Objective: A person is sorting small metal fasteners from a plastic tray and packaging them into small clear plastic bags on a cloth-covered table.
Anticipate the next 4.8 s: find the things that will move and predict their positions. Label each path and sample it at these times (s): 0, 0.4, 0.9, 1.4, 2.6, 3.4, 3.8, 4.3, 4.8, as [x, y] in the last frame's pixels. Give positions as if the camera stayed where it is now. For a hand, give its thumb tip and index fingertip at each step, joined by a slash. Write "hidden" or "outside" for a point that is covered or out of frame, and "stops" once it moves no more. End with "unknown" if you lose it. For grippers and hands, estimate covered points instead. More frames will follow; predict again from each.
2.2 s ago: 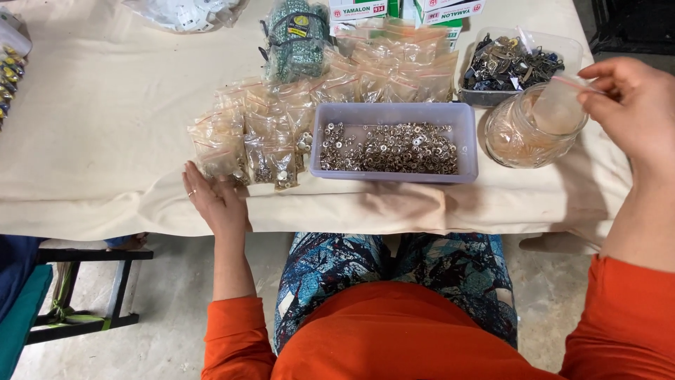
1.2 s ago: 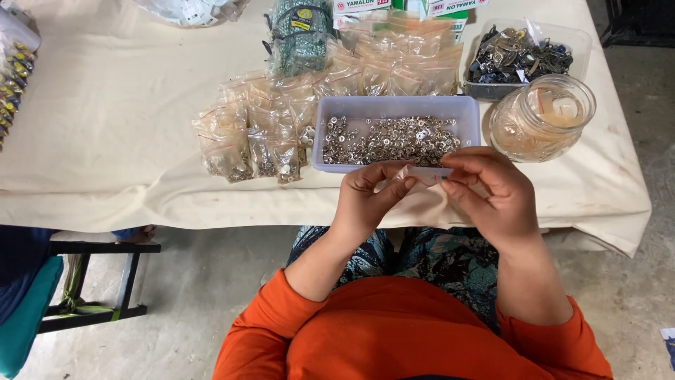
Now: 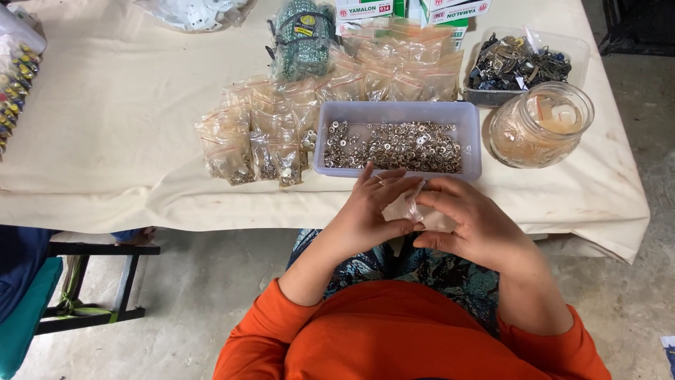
small clear zip bag: [415, 208] [399, 225] [392, 226] [392, 243] [387, 244] [382, 254] [360, 214] [362, 119] [379, 121]
left hand: [424, 230]/[420, 180] [408, 241]/[420, 213] [401, 230]/[416, 199] [394, 256]/[412, 225] [394, 261]/[414, 229] [378, 278]/[402, 244] [370, 238]/[385, 197] [381, 132]/[359, 92] [394, 137]/[383, 98]
right hand: [413, 236]/[413, 200] [411, 238]/[407, 225] [402, 232]/[395, 216] [399, 266]/[387, 248] [403, 255]/[384, 251] [332, 169]/[337, 142] [375, 147]/[377, 146] [401, 148]/[399, 135] [392, 143]/[390, 134]

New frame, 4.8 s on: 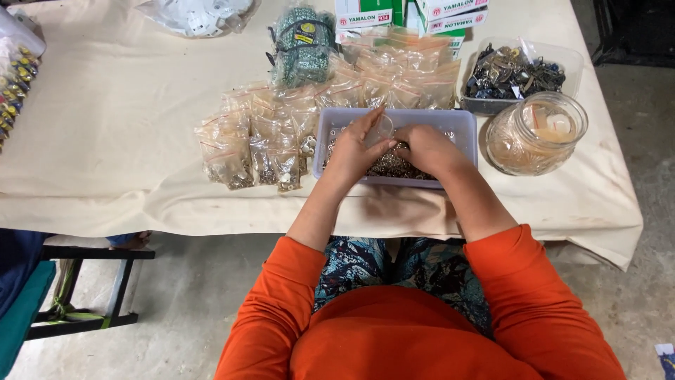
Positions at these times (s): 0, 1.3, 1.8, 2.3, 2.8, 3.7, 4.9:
small silver metal fastener: hidden [420, 114] [409, 110] [396, 122] hidden hidden hidden
right hand: [393, 151]/[390, 142] [416, 125]/[411, 114] [406, 119]/[401, 105] [403, 126]/[396, 118] [394, 122]/[386, 117] [415, 136]/[411, 132] [393, 164]/[386, 147]

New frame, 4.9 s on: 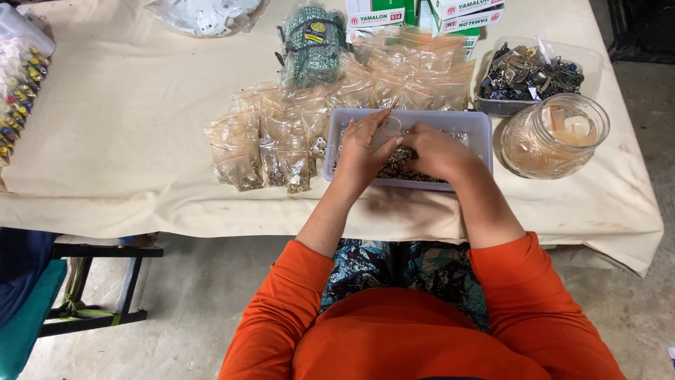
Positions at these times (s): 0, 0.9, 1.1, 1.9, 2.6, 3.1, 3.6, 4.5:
right hand: [405, 168]/[397, 151] [414, 119]/[407, 113] [405, 116]/[399, 110] [423, 155]/[424, 146] [430, 137]/[430, 127] [409, 119]/[401, 115] [403, 121]/[397, 112] [421, 149]/[421, 148]

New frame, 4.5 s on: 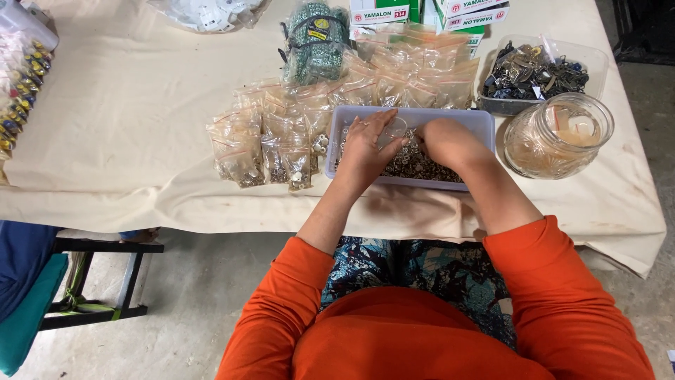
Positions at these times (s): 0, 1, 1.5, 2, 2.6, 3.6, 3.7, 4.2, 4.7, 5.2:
small clear zip bag: [392, 130] [378, 119] [389, 129] [394, 133] stops
small silver metal fastener: hidden hidden hidden hidden hidden hidden hidden hidden [423, 131] [433, 114]
left hand: [406, 141]/[396, 109] [392, 128]/[375, 98] [406, 138]/[392, 105] [408, 145]/[399, 111] stops
right hand: [424, 147]/[424, 146] [391, 177]/[381, 161] [431, 135]/[426, 135] [427, 124]/[421, 117] [417, 121]/[410, 113] [413, 120]/[404, 117] [411, 121]/[402, 118] [436, 164]/[436, 142] [427, 137]/[423, 127] [433, 116]/[434, 105]

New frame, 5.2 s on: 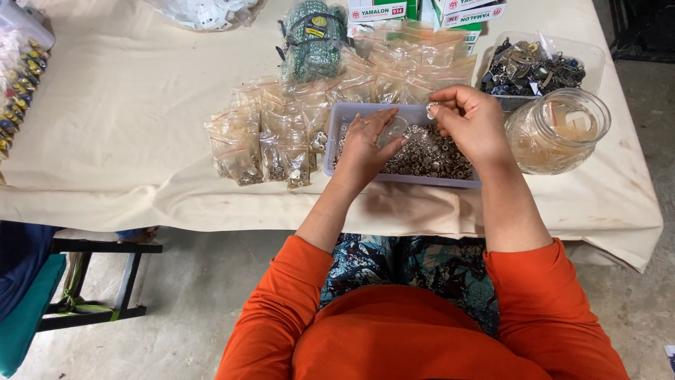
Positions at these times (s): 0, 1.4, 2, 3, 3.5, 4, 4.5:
small silver metal fastener: hidden hidden hidden hidden [421, 126] [403, 117] [409, 115]
right hand: [431, 112]/[432, 100] [413, 169]/[412, 146] [423, 128]/[422, 125] [427, 145]/[423, 140] [427, 129]/[421, 127] [411, 121]/[407, 114] [416, 120]/[415, 116]

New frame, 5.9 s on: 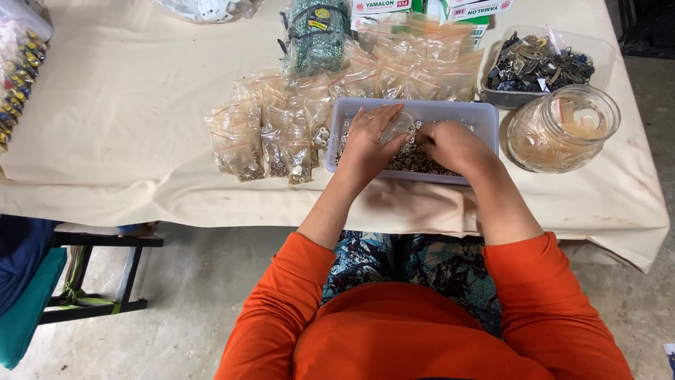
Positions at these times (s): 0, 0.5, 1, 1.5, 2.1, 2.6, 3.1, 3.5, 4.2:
right hand: [422, 148]/[418, 143] [430, 118]/[424, 111] [416, 114]/[410, 108] [423, 111]/[417, 106] [418, 152]/[415, 151] [418, 156]/[417, 155] [424, 155]/[422, 148] [428, 129]/[425, 125] [411, 121]/[408, 109]

